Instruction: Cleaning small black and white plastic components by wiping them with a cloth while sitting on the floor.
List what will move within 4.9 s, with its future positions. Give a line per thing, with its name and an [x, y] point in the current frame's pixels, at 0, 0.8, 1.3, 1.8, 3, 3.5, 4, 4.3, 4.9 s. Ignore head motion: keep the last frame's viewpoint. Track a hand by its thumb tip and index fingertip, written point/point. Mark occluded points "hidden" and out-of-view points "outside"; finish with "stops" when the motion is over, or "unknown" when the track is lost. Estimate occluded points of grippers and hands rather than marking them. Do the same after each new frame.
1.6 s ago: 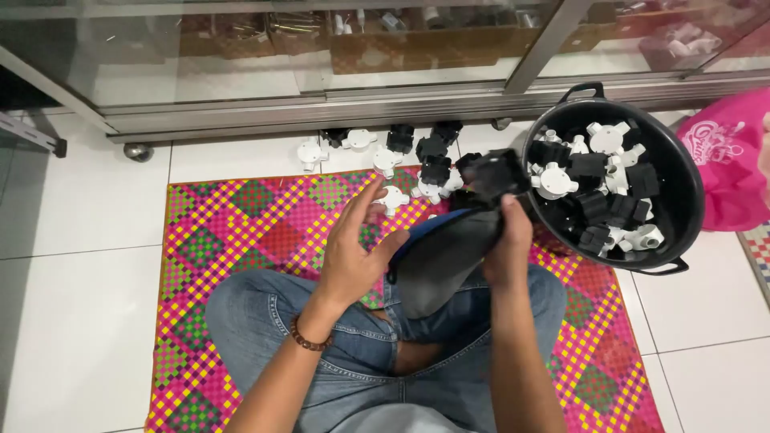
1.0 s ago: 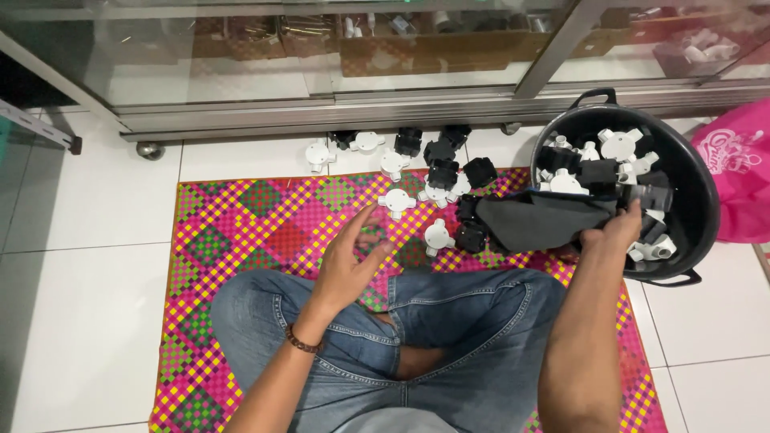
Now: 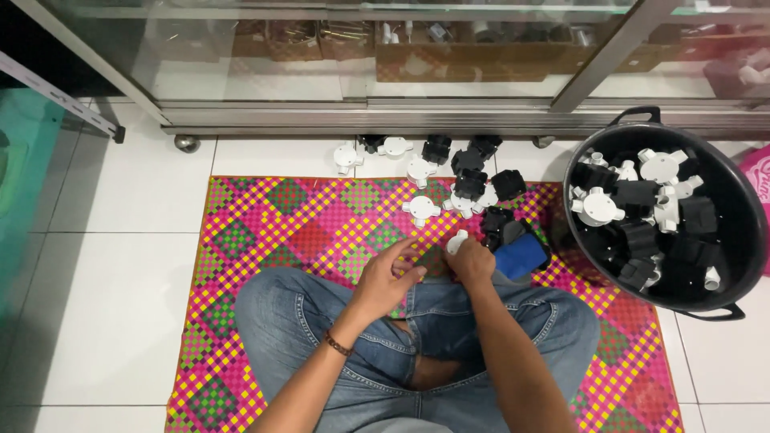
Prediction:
grey and blue cloth: [520, 253] [439, 260] [445, 250] [429, 245] [410, 260] [416, 252] [420, 237] [413, 238] [395, 263]
round white junction box: [457, 244] [384, 231] [387, 230] [389, 233] [385, 234] [383, 239] [386, 246] [386, 244] [396, 232]
left hand: [426, 274]/[418, 239] [374, 231]/[380, 216] [379, 231]/[388, 210] [393, 237]/[396, 213] [384, 234]/[389, 211] [382, 235]/[397, 218] [386, 238]/[404, 223] [388, 239]/[403, 223] [376, 230]/[392, 207]
right hand: [446, 251]/[469, 250] [449, 249]/[453, 208] [447, 241]/[453, 233] [425, 246]/[427, 229] [404, 262]/[407, 247] [409, 246]/[415, 233] [414, 237]/[416, 225] [406, 240]/[407, 230] [395, 256]/[388, 253]

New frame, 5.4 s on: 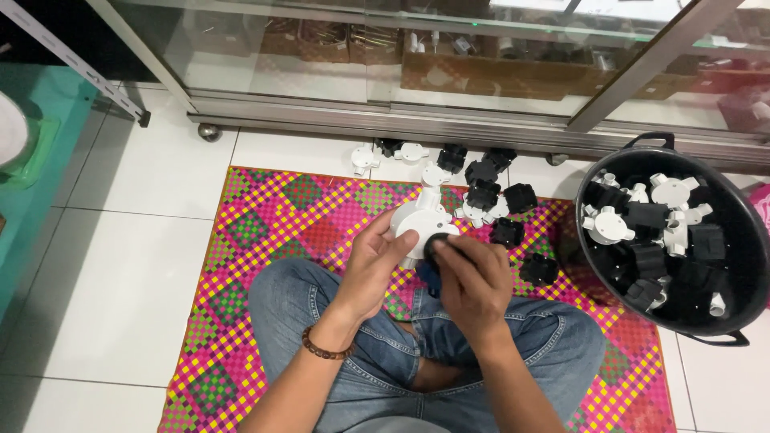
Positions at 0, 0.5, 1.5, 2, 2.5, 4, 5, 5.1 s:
grey and blue cloth: [432, 259] [462, 271] [439, 264] [432, 267] [432, 264] [413, 275] [420, 269] [422, 275]
round white junction box: [422, 226] [421, 230] [418, 236] [410, 248] [412, 246] stops
left hand: [417, 233]/[418, 203] [422, 244]/[411, 212] [419, 246]/[426, 222] [426, 262]/[426, 230] [425, 259]/[429, 228] [414, 262]/[409, 226] stops
right hand: [442, 246]/[435, 243] [498, 227]/[496, 222] [443, 241]/[442, 213] [438, 249]/[433, 235] [444, 251]/[441, 237] [427, 253]/[433, 235] [435, 251]/[435, 249] [452, 245]/[455, 240]

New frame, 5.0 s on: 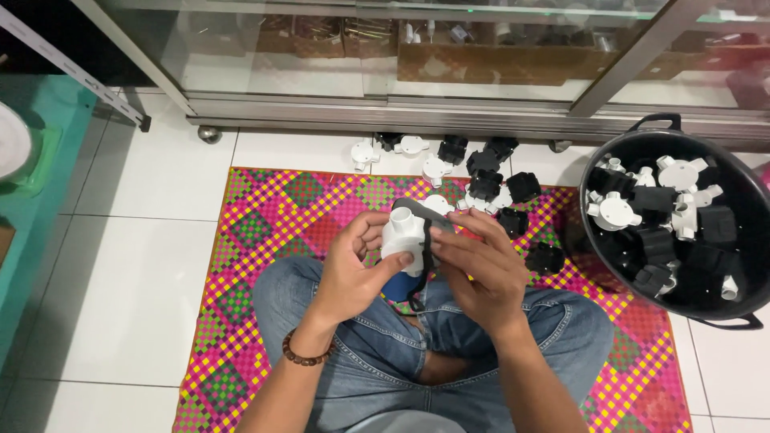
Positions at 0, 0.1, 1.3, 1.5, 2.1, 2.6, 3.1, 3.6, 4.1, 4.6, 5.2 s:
grey and blue cloth: [417, 265] [420, 271] [428, 271] [419, 284] [429, 277] [430, 278] [430, 235] [411, 278] [417, 259] [422, 274] [440, 246]
round white junction box: [403, 238] [408, 237] [411, 248] [406, 239] [407, 248] [413, 247] [398, 233] [399, 227] [405, 223] [414, 212] [430, 191]
left hand: [415, 259]/[404, 221] [413, 255]/[401, 218] [414, 258]/[411, 226] [413, 259]/[401, 220] [416, 267]/[417, 237] [425, 267]/[413, 234] [405, 253]/[394, 224] [413, 251]/[395, 219] [412, 244]/[395, 207] [419, 235]/[402, 196] [442, 211]/[427, 175]
right hand: [432, 247]/[432, 244] [449, 239]/[452, 234] [442, 244]/[443, 223] [437, 252]/[441, 232] [437, 246]/[438, 232] [454, 241]/[455, 229] [429, 258]/[427, 243] [423, 242]/[427, 220] [439, 233]/[442, 222] [462, 215]/[453, 206] [473, 200]/[479, 183]

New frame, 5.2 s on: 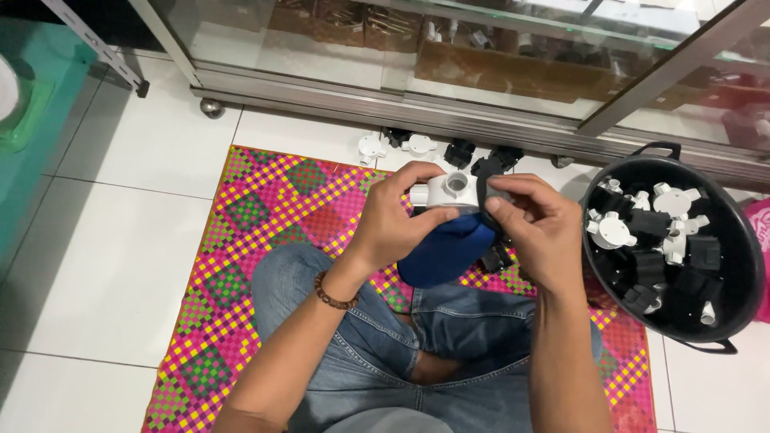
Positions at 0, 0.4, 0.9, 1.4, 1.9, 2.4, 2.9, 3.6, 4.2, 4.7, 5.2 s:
grey and blue cloth: [449, 247] [453, 262] [473, 253] [470, 251] [450, 257] [459, 250] [438, 261] [445, 267] [448, 274] [451, 263] [455, 264]
round white junction box: [449, 191] [450, 190] [448, 200] [457, 205] [448, 197] [440, 200] [443, 198] [468, 197] [449, 202] [449, 214] [453, 219]
left hand: [459, 212]/[448, 175] [459, 213]/[447, 178] [447, 224]/[444, 185] [464, 230]/[447, 189] [457, 219]/[436, 182] [457, 223]/[439, 187] [456, 211]/[436, 183] [464, 212]/[446, 176] [431, 205]/[439, 173] [432, 215]/[447, 185] [437, 222]/[452, 192]
right hand: [486, 205]/[493, 189] [488, 204]/[498, 185] [495, 202]/[507, 190] [494, 210]/[494, 198] [485, 218]/[484, 197] [468, 223]/[475, 193] [463, 233]/[475, 218] [484, 233]/[501, 217] [482, 235]/[488, 221] [478, 224]/[483, 212] [484, 216]/[491, 203]

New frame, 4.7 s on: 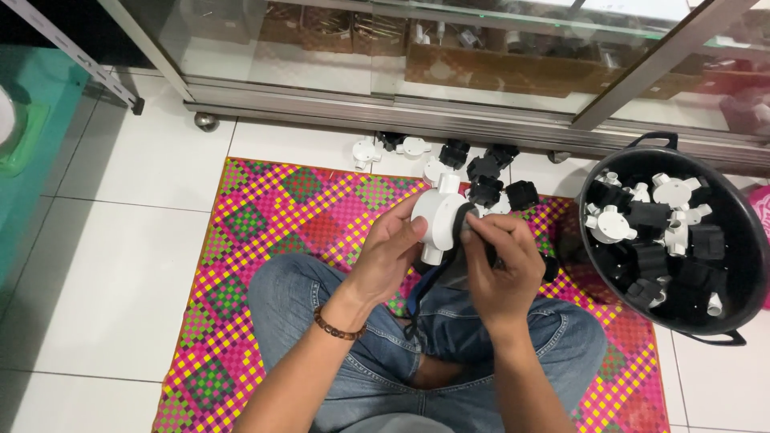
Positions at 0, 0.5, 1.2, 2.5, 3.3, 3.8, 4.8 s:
grey and blue cloth: [443, 267] [446, 267] [432, 266] [543, 274] [604, 253] [569, 270] [525, 255]
round white junction box: [438, 218] [442, 223] [442, 221] [661, 211] [706, 246] [681, 251] [681, 251]
square black junction box: hidden hidden hidden hidden [513, 258] [513, 258] [457, 206]
left hand: [421, 219]/[436, 188] [426, 226]/[441, 195] [423, 227]/[438, 197] [471, 237]/[477, 221] [446, 245]/[453, 239] [475, 269]/[481, 263] [446, 235]/[446, 224]
right hand: [467, 226]/[471, 214] [473, 218]/[479, 205] [444, 244]/[443, 236] [658, 236]/[634, 235] [714, 259]/[704, 254] [649, 250]/[647, 224] [567, 246]/[583, 228]

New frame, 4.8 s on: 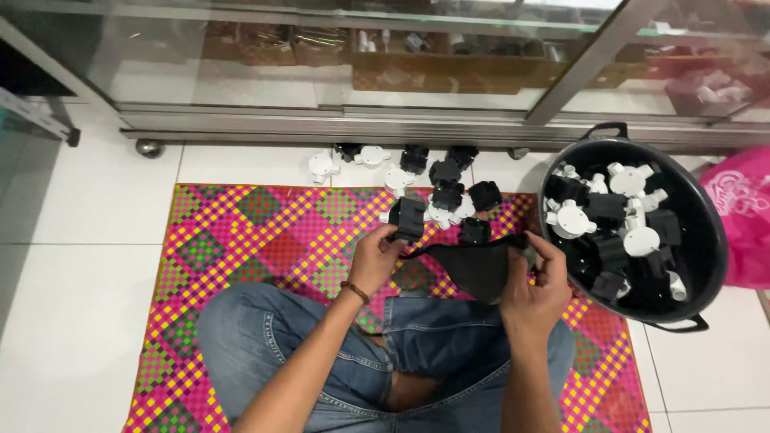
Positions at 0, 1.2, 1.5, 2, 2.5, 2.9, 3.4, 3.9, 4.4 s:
grey and blue cloth: [475, 265] [372, 281] [370, 272] [366, 254] [378, 259] [384, 259] stops
square black junction box: [407, 218] [323, 237] [326, 237] [328, 232] [347, 224] [353, 223] [358, 218] [354, 222] [363, 224]
left hand: [402, 246]/[403, 234] [319, 238]/[349, 224] [323, 242]/[350, 231] [316, 229]/[344, 221] [337, 210]/[370, 202] [340, 203]/[380, 196] [337, 197]/[380, 187] [336, 198]/[380, 186] [349, 206]/[387, 194]
right hand: [515, 253]/[529, 233] [383, 264]/[390, 245] [390, 272]/[387, 241] [373, 271]/[376, 257] [396, 252]/[398, 237] [408, 243]/[408, 229] [404, 246]/[405, 232] [402, 246]/[397, 234] [401, 235]/[396, 222]

